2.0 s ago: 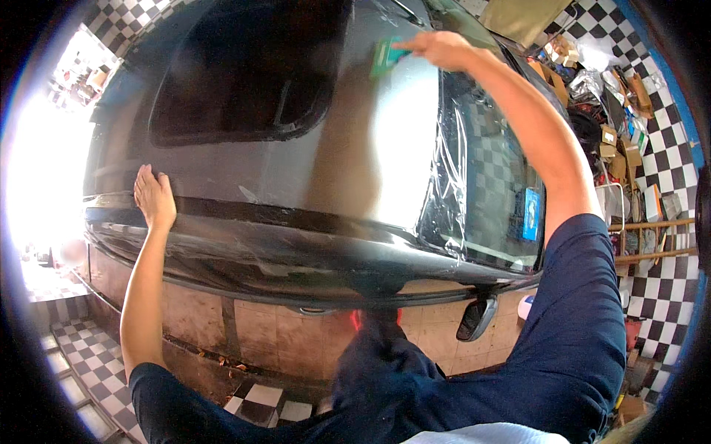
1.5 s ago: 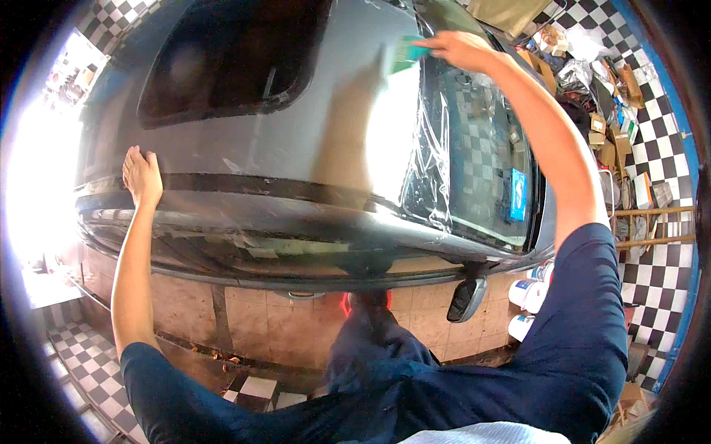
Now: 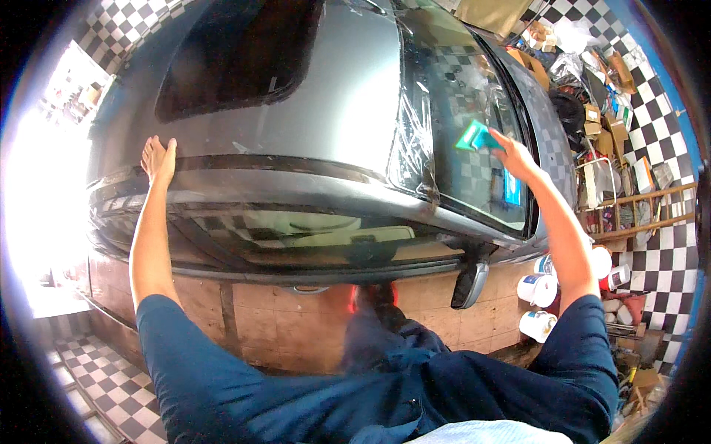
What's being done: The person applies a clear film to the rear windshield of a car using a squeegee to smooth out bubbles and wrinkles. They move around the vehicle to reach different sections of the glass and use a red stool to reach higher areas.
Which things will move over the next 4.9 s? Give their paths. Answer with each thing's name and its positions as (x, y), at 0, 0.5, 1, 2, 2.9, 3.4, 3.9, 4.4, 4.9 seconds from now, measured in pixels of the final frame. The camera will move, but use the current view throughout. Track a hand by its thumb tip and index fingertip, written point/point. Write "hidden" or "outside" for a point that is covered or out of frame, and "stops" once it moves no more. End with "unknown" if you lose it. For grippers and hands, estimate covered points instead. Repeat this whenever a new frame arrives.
teal squeegee with yellow edge: (479, 138) (465, 142) (433, 83) (499, 184) (489, 261) (464, 266) (458, 270) (460, 279) (475, 269)
left hand: (169, 140)/(153, 136) (365, 94)/(363, 75) (385, 85)/(384, 69) (407, 105)/(404, 83) (333, 357)/(337, 362) (335, 340)/(342, 340) (341, 346)/(345, 348) (329, 341)/(330, 341) (333, 324)/(336, 328)
right hand: (494, 151)/(489, 133) (454, 154)/(458, 156) (418, 102)/(425, 106) (489, 197)/(495, 196) (480, 279)/(490, 275) (459, 284)/(468, 277) (454, 289)/(463, 283) (456, 296)/(463, 292) (457, 276)/(463, 279)

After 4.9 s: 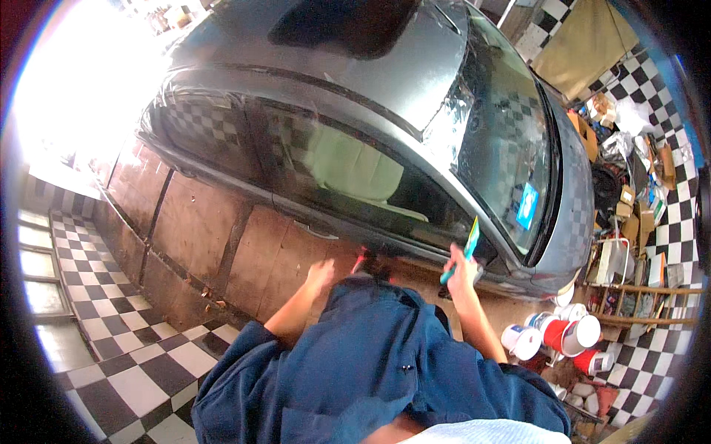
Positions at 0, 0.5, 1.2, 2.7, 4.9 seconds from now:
teal squeegee with yellow edge: (470, 244) (467, 161) (489, 167) (482, 169) (437, 247)
left hand: (330, 262)/(331, 267) (378, 149)/(369, 150) (383, 139)/(383, 142) (377, 141)/(374, 143) (318, 274)/(318, 279)
right hand: (453, 244)/(457, 251) (449, 169)/(459, 173) (465, 163)/(474, 164) (460, 171)/(468, 169) (430, 259)/(438, 259)

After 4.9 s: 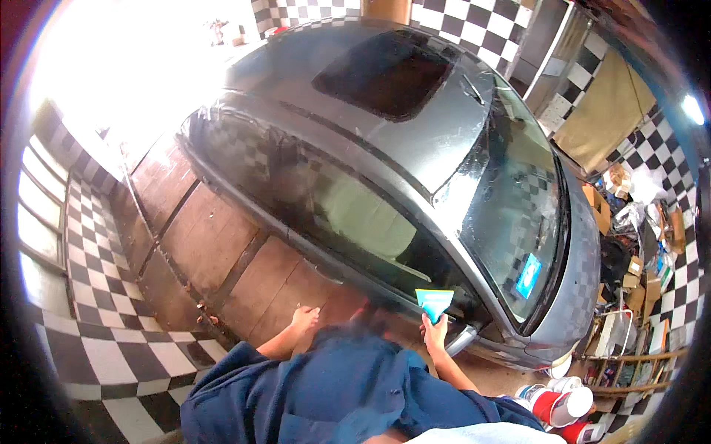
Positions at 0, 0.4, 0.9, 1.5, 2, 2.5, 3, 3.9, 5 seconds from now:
teal squeegee with yellow edge: (433, 304) (421, 306) (418, 306) (416, 305) (414, 305) (420, 307) (422, 309) (423, 306) (398, 326)
left hand: (316, 310)/(315, 315) (305, 326)/(303, 332) (309, 324)/(308, 329) (308, 330)/(307, 335) (310, 328)/(309, 331) (316, 324)/(315, 328) (317, 320)/(315, 324) (319, 323)/(319, 327) (283, 339)/(280, 343)
right hand: (425, 314)/(432, 316) (414, 317)/(422, 317) (411, 317)/(419, 316) (410, 316)/(418, 314) (408, 318)/(417, 316) (414, 321)/(423, 320) (414, 322)/(424, 322) (416, 319)/(423, 319) (396, 339)/(404, 337)

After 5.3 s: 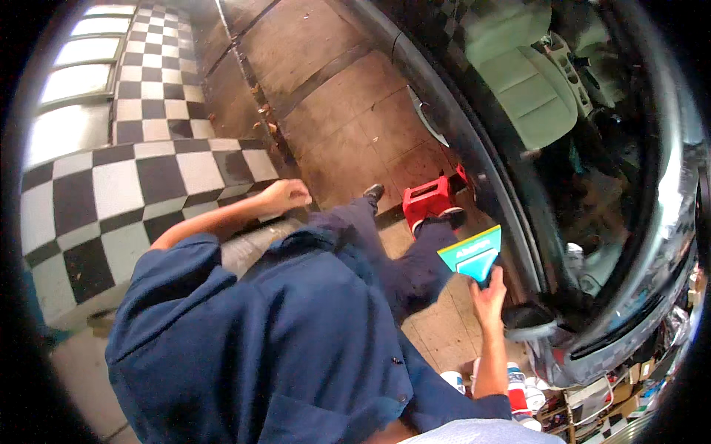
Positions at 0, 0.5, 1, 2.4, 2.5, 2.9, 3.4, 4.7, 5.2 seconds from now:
teal squeegee with yellow edge: (474, 258) (412, 200) (362, 125) outside outside outside outside outside outside
left hand: (310, 202)/(307, 199) (347, 176)/(346, 177) (311, 108)/(315, 109) (233, 17)/(234, 18) (230, 20)/(231, 21) (223, 28)/(223, 30) outside outside outside
right hand: (473, 279)/(485, 271) (404, 215)/(411, 213) (353, 136)/(358, 139) outside outside outside outside outside outside

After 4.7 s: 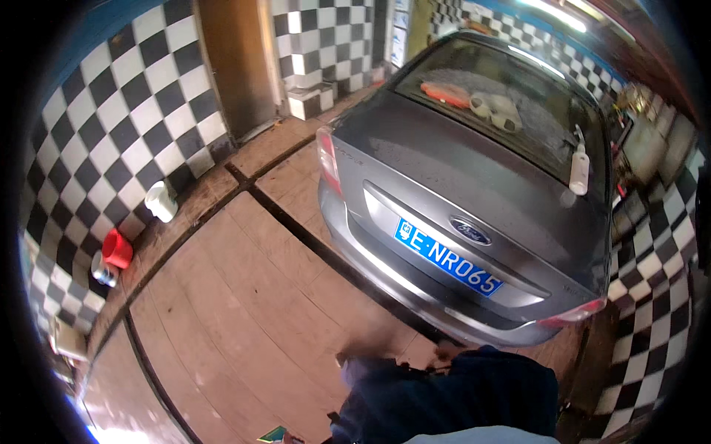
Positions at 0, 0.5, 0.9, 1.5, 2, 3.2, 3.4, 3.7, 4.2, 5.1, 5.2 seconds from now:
teal squeegee with yellow edge: (274, 435) (208, 333) (201, 265) (205, 192) (224, 158) (226, 139) (212, 123) (214, 118) (243, 108) stops
brown wooden door: (239, 61) (239, 61) (239, 61) (239, 61) (239, 61) (239, 61) (239, 61) (224, 48) stops
left hand: (300, 408)/(305, 408) (221, 311)/(224, 314) (203, 248)/(204, 251) (222, 193)/(222, 196) (240, 149)/(239, 151) (232, 136)/(232, 137) (217, 122)/(217, 122) (219, 116)/(220, 116) (245, 107)/(247, 107) stops
right hand: (428, 354)/(431, 353) (319, 274)/(320, 273) (343, 301)/(346, 303) (274, 174)/(277, 175) (317, 174)/(316, 176) (225, 78)/(225, 80) (213, 72)/(214, 75) (208, 77)/(208, 78) (204, 74)/(205, 76) stops

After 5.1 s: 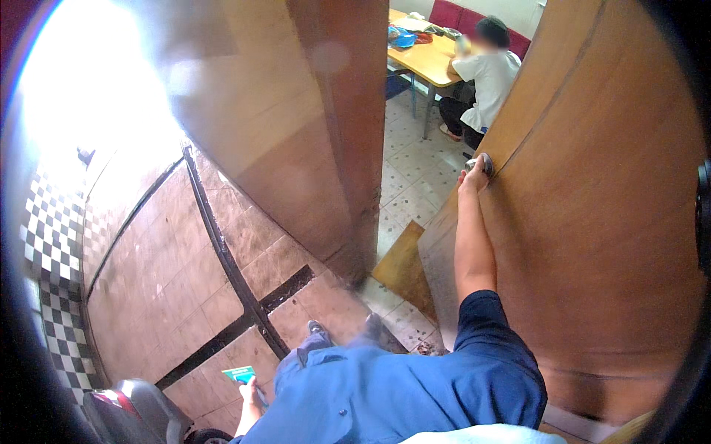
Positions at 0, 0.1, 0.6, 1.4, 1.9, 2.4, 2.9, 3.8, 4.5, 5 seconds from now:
teal squeegee with yellow edge: (241, 375) (240, 369) (249, 390) (246, 405) (191, 363) (174, 350) (128, 211) (128, 176) (133, 164) (131, 128)
brown wooden door: (583, 216) (587, 219) (564, 206) (412, 254) (361, 277) hidden hidden hidden hidden hidden
left hand: (254, 377)/(252, 380) (253, 374)/(251, 376) (260, 391)/(257, 392) (252, 399)/(253, 402) (199, 363)/(201, 367) (181, 343)/(181, 346) (131, 215)/(130, 218) (130, 175)/(130, 178) (136, 162)/(136, 164) (133, 127)/(132, 129)
right hand: (481, 155)/(472, 165) (480, 157)/(472, 168) (437, 173)/(431, 180) (410, 204)/(405, 201) (392, 218)/(394, 214) (263, 262)/(264, 269) (231, 186)/(234, 189) (191, 146)/(192, 147) (154, 111)/(155, 112) (178, 112)/(177, 113)

